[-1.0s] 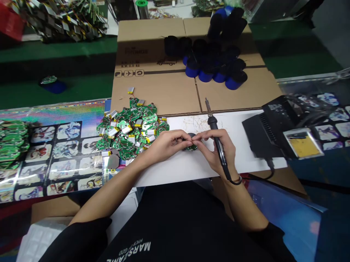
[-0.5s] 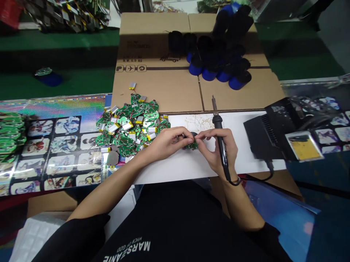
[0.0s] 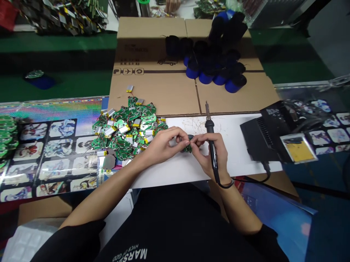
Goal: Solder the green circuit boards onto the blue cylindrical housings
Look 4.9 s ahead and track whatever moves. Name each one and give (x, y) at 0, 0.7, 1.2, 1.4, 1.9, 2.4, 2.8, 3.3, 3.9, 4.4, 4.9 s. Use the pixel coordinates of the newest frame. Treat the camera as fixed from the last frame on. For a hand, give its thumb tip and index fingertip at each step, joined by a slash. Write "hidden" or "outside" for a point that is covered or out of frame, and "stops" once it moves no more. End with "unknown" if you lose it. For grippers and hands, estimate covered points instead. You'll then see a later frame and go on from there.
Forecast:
black soldering iron: (211, 140) (213, 150) (243, 161) (232, 163) (225, 162) (225, 162) (244, 157) (224, 155) (211, 145) (211, 145) (236, 167)
green circuit board: (187, 147) (190, 146) (191, 145) (191, 145) (191, 145) (191, 144) (191, 144) (191, 145) (192, 143) (194, 140) (193, 139)
right hand: (193, 144)/(200, 141) (198, 155)/(198, 150) (238, 154)/(238, 155) (224, 160)/(226, 156) (216, 158)/(218, 156) (215, 157)/(218, 156) (236, 152)/(241, 149) (214, 157)/(209, 150) (194, 151)/(197, 139) (195, 151)/(198, 139) (229, 169)/(233, 159)

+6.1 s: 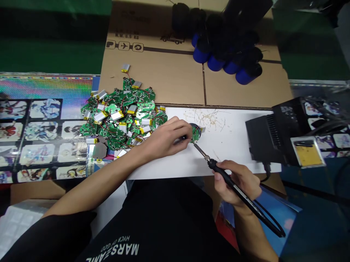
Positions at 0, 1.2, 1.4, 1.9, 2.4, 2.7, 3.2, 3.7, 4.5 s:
black soldering iron: (223, 175) (229, 178) (241, 173) (237, 157) (235, 156) (237, 155) (243, 159) (241, 159) (237, 151)
right hand: (215, 170)/(217, 165) (220, 172)/(223, 166) (229, 168)/(239, 162) (226, 155)/(238, 148) (225, 154)/(235, 147) (231, 151)/(237, 145) (237, 154)/(242, 150) (234, 154)/(238, 150) (237, 151)/(233, 139)

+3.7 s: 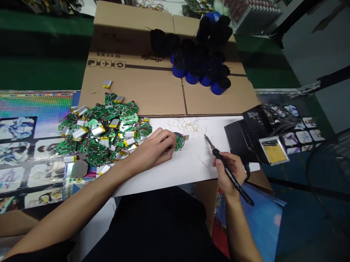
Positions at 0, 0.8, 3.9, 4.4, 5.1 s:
black soldering iron: (223, 162) (215, 156) hidden (216, 148) (215, 150)
green circuit board: (179, 143) (178, 143) outside stops
blue cylindrical housing: (176, 140) (175, 141) outside stops
green circuit board: hidden hidden (112, 94) (136, 87) (192, 143)
left hand: (172, 148)/(173, 150) (171, 147)/(174, 150) (111, 100)/(106, 91) (139, 89)/(147, 89) (184, 137)/(177, 126)
right hand: (216, 158)/(220, 153) (215, 156)/(211, 144) unknown

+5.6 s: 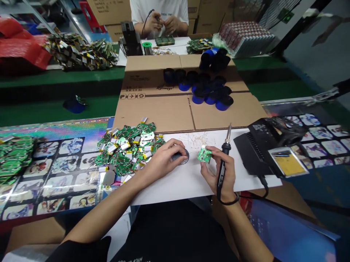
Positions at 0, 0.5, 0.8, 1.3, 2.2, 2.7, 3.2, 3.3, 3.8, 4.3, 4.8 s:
black soldering iron: (224, 160) (211, 166) (202, 163) (198, 161) (204, 150) (208, 149) (205, 151) (204, 151) (202, 153) (225, 158) (222, 169)
green circuit board: (205, 155) (194, 163) (186, 160) (182, 158) (182, 158) (184, 157) stops
left hand: (186, 157)/(186, 157) (187, 160)/(187, 159) (185, 153)/(185, 153) (184, 151)/(182, 153) (184, 151)/(183, 153) (185, 152)/(184, 155) (186, 157)/(186, 152) (185, 156)/(184, 153) (182, 154)/(181, 155) (180, 156)/(181, 160) (179, 156)/(180, 159)
right hand: (201, 164)/(212, 153) (194, 170)/(197, 160) (191, 166)/(188, 158) (187, 163)/(184, 156) (187, 152)/(194, 146) (191, 153)/(194, 147) (189, 154)/(190, 149) (189, 154)/(190, 149) (189, 156)/(189, 150) (226, 160)/(226, 147) (216, 166)/(217, 163)

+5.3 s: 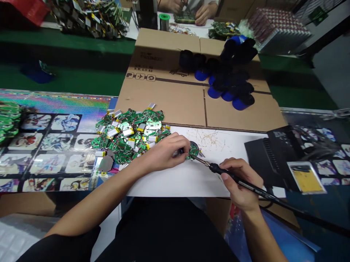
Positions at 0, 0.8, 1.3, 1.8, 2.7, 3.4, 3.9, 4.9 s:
black soldering iron: (228, 175) (232, 174) (218, 160) (215, 155) (217, 155) (235, 193) (227, 191) (226, 192)
right hand: (221, 171)/(221, 169) (225, 170)/(226, 168) (196, 163)/(202, 156) (195, 160)/(200, 150) (195, 159)/(204, 147) (230, 186)/(229, 183) (220, 184)/(220, 182) (221, 186)/(220, 183)

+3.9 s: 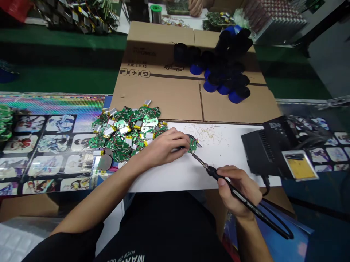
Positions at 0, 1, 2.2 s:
black soldering iron: (224, 182) (223, 183) (231, 162)
right hand: (217, 176)/(218, 174) (219, 177)/(218, 175) (225, 158)/(229, 155)

